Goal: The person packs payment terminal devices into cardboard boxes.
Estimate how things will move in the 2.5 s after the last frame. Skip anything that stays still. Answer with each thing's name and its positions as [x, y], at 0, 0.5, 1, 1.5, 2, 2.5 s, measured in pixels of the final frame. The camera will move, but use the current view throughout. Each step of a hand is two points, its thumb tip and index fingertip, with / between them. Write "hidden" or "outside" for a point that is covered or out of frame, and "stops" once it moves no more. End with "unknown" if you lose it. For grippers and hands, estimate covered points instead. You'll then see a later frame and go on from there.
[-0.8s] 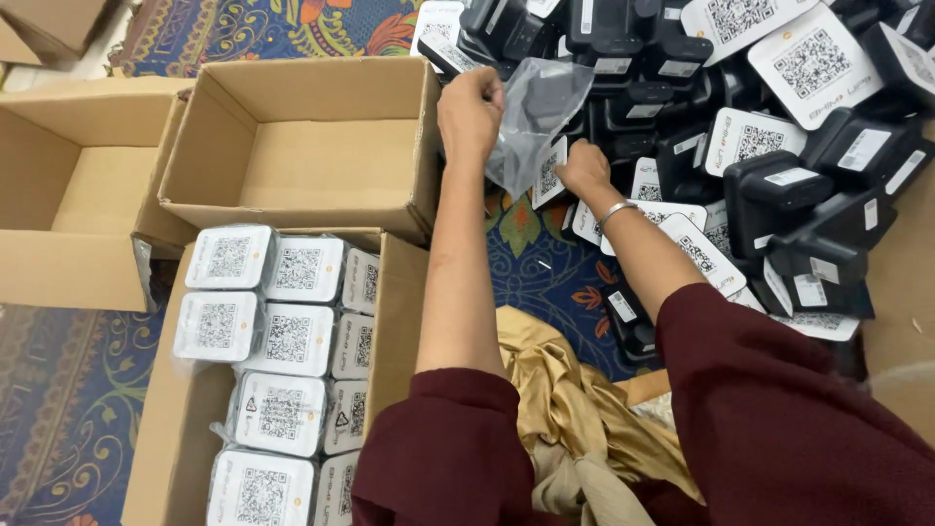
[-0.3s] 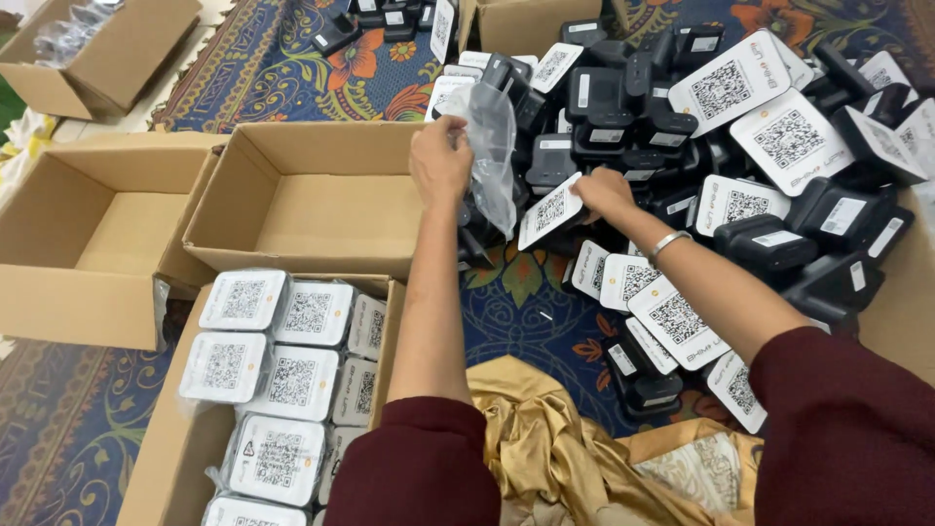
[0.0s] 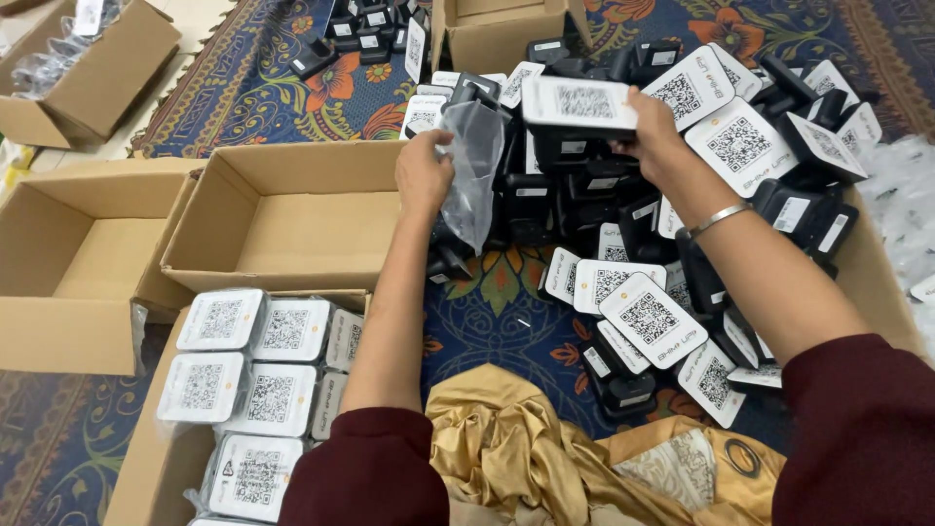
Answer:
clear plastic bag: [470, 172] [511, 215] [502, 262] [471, 301] [462, 329] [467, 311]
black payment terminal with white QR face: [579, 111] [574, 93] [525, 200] [462, 304] [459, 335] [464, 322]
left hand: [449, 154]/[448, 135] [502, 160]/[516, 121] [474, 197]/[488, 173] [503, 233]/[498, 225] [467, 274]/[464, 268] [439, 268]/[466, 262]
right hand: [629, 90]/[611, 110] [641, 68]/[611, 87] [559, 165]/[555, 187] [494, 264]/[499, 267] [477, 305]/[474, 300] [507, 309]/[479, 305]

